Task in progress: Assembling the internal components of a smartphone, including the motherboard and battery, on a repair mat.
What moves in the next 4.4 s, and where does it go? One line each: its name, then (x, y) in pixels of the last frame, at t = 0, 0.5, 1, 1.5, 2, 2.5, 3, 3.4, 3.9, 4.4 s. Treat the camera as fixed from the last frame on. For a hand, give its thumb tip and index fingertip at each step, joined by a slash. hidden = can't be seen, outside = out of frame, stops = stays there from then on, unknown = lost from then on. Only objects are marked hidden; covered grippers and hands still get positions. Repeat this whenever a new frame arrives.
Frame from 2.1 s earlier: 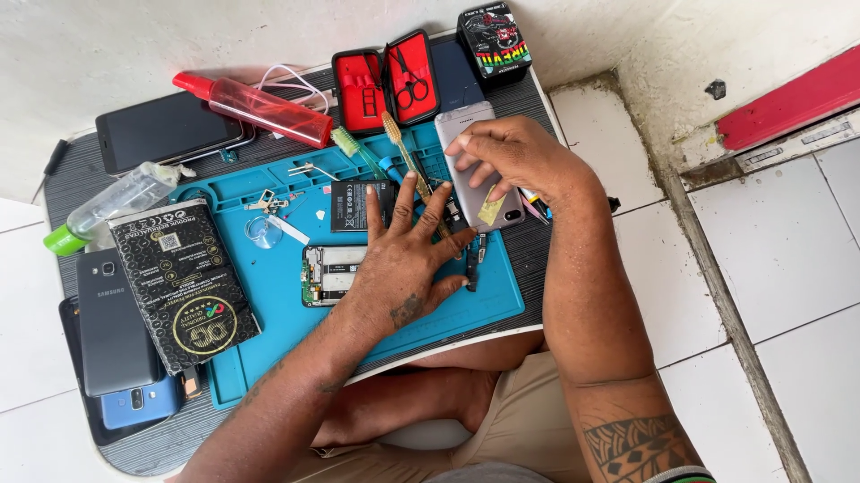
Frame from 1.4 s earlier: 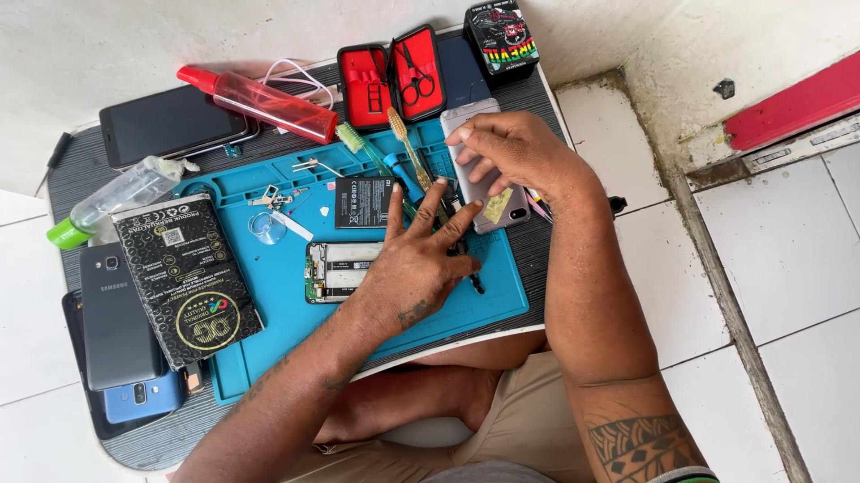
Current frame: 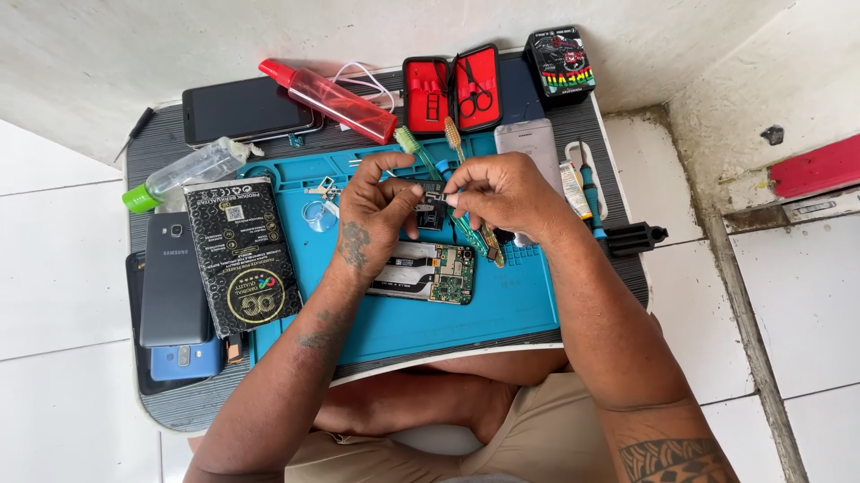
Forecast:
small black and silver phone bracket: (437, 196) (447, 232) (461, 217) (457, 218) hidden hidden hidden hidden hidden hidden
left hand: (417, 190)/(411, 160) (440, 207)/(428, 191) (467, 236)/(457, 187) (466, 237)/(445, 178) (459, 305)/(469, 257) (458, 310)/(470, 260) (461, 309)/(466, 263) (466, 302)/(465, 264) stops
right hand: (457, 201)/(447, 195) (451, 225)/(451, 230) (463, 205)/(459, 210) (461, 202)/(459, 208) (469, 170)/(464, 175) (467, 174)/(461, 179) (466, 177)/(460, 182) (468, 176)/(460, 181) (466, 171)/(461, 180) (480, 163)/(472, 171)

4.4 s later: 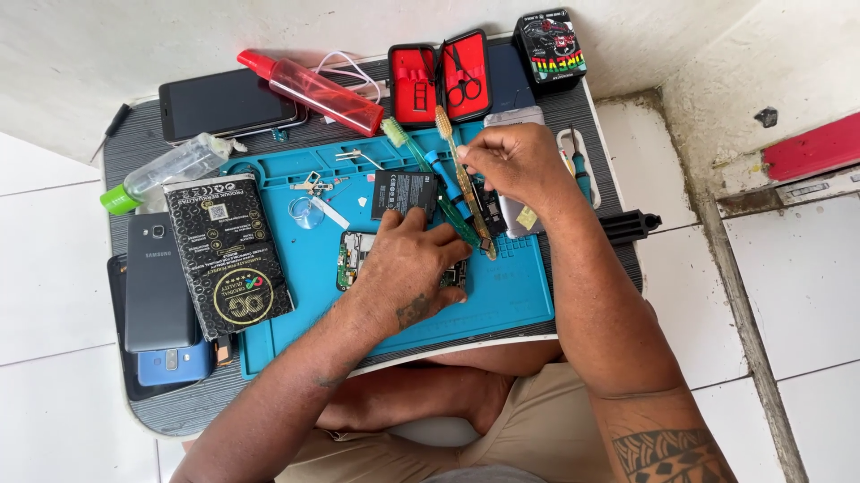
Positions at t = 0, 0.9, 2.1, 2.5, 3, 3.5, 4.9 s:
opened smartphone chassis with motherboard: (402, 264) (405, 264) (406, 209) (415, 255) (421, 244) (432, 249) (410, 256)
small black and silver phone bracket: hidden hidden (425, 194) (438, 185) (424, 169) (425, 181) (405, 180)
left hand: (460, 297)/(460, 258) (450, 303)/(465, 255) (450, 226)/(406, 168) (422, 193)/(425, 194) (400, 167)/(399, 218) (401, 174)/(408, 212) (399, 178)/(394, 200)
right hand: (471, 154)/(462, 162) (468, 154)/(459, 158) (441, 203)/(417, 141) (462, 194)/(427, 127) (440, 179)/(421, 149) (438, 187)/(419, 164) (417, 179)/(404, 175)

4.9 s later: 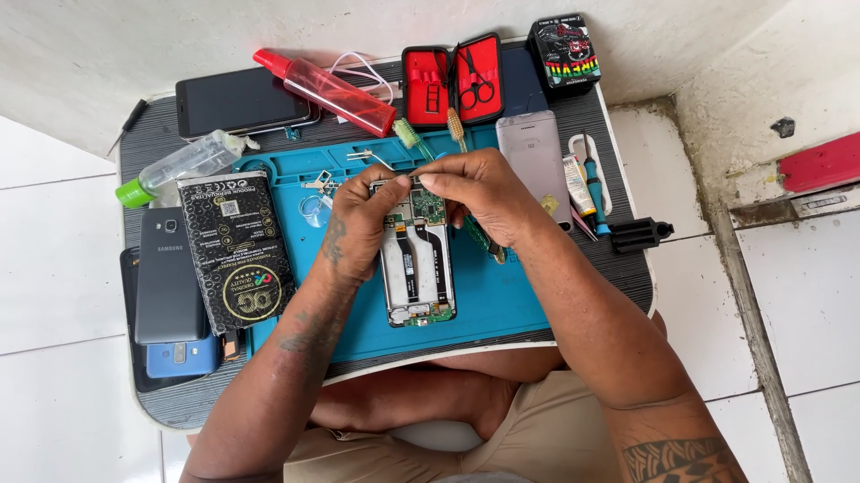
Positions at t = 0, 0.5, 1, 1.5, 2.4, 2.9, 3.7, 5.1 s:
opened smartphone chassis with motherboard: (417, 254) (420, 250) (431, 250) (435, 245) (429, 245) (399, 251) (407, 263) (402, 265)
small black and silver phone bracket: (414, 180) (415, 176) (419, 175) (423, 174) (421, 176) (415, 184) (431, 206) (424, 206)
blue precision screwdriver: hidden hidden hidden hidden hidden (459, 186) (450, 169) (473, 159)
left hand: (408, 177)/(402, 199) (401, 171)/(400, 200) (401, 174)/(407, 199) (411, 193)/(415, 188) (406, 197)/(410, 187) (386, 199)/(393, 186) (397, 217)/(411, 208) (399, 216)/(395, 214)
right hand: (425, 179)/(413, 175) (430, 178)/(421, 176) (437, 175)/(428, 172) (442, 173)/(434, 168) (443, 180)/(431, 168) (462, 157)/(446, 140) (459, 178)/(440, 138) (483, 140)/(472, 88)

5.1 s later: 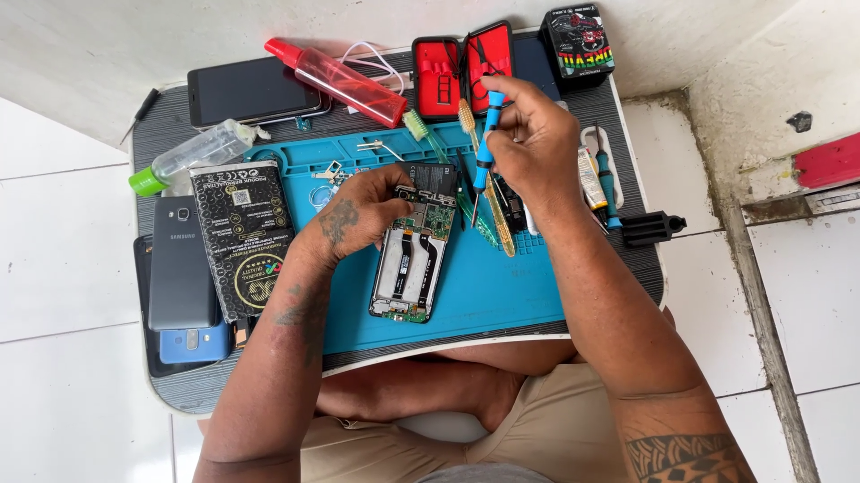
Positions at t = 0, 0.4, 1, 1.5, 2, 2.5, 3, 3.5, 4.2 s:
opened smartphone chassis with motherboard: (413, 256) (413, 256) (412, 256) (413, 256) (419, 262) (429, 268) stops
small black and silver phone bracket: (435, 197) (435, 197) (437, 197) (437, 197) (447, 206) (461, 210) stops
blue precision screwdriver: (485, 150) (476, 149) (472, 150) (460, 152) (512, 134) (499, 140) stops
left hand: (410, 207)/(406, 205) (410, 207)/(408, 204) (410, 208)/(409, 202) (402, 207)/(417, 201) (426, 216)/(425, 207) (436, 214)/(459, 199) (442, 217)/(455, 204) (439, 215)/(453, 206) (439, 211)/(446, 214)
right hand: (496, 131)/(486, 78) (488, 134)/(479, 86) (476, 137)/(473, 96) (467, 148)/(450, 108) (527, 113)/(536, 60) (519, 120)/(533, 70) stops

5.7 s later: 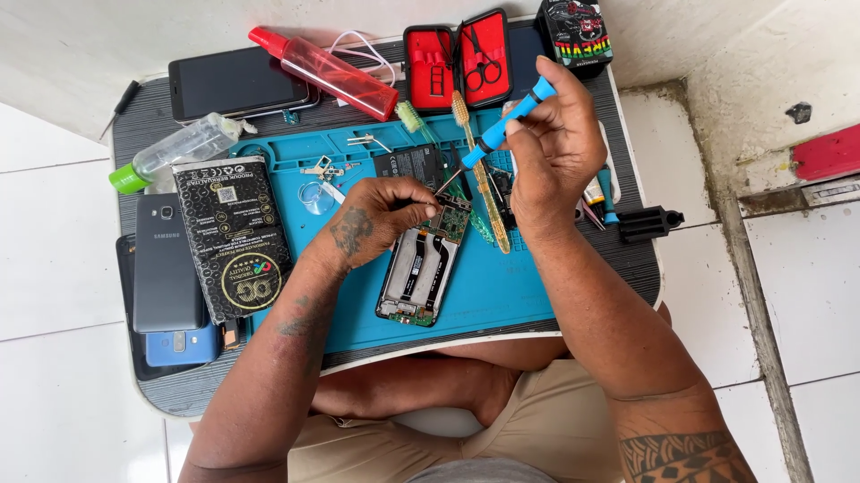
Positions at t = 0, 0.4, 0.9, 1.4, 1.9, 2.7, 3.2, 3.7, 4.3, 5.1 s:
blue precision screwdriver: (492, 137) (484, 147) (482, 148) (470, 163) (467, 161) (469, 157) (481, 151) (493, 148) (475, 159) (471, 161)
left hand: (433, 209)/(440, 210) (434, 214)/(439, 215) (436, 213)/(439, 215) (434, 210)/(439, 213) (435, 211)/(439, 217) (437, 214)/(438, 222) (435, 219)/(440, 218) (422, 218)/(429, 213) (412, 218)/(426, 176) (413, 216)/(425, 172)
right hand: (515, 121)/(545, 70) (503, 131)/(532, 84) (499, 133)/(527, 86) (489, 159)/(511, 111) (471, 158)/(497, 106) (468, 156)/(502, 107) (484, 144)/(528, 95) (504, 141)/(542, 88) (487, 156)/(513, 105) (481, 159)/(509, 109)

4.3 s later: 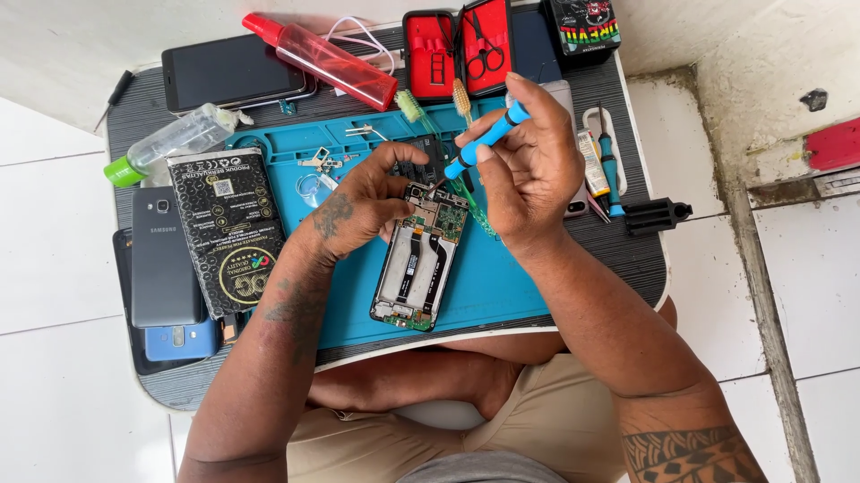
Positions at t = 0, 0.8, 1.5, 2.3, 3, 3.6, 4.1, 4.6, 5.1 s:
blue precision screwdriver: (477, 148) (473, 150) (468, 151) (455, 160) (445, 175) (441, 164) (438, 164) (441, 160) (443, 155)
right hand: (489, 144)/(517, 91) (483, 148)/(512, 95) (478, 152)/(502, 102) (453, 157)/(464, 110) (446, 161)/(439, 137) (450, 153)/(437, 123) (446, 157)/(429, 123) (436, 146)/(436, 114) (432, 143)/(436, 107)

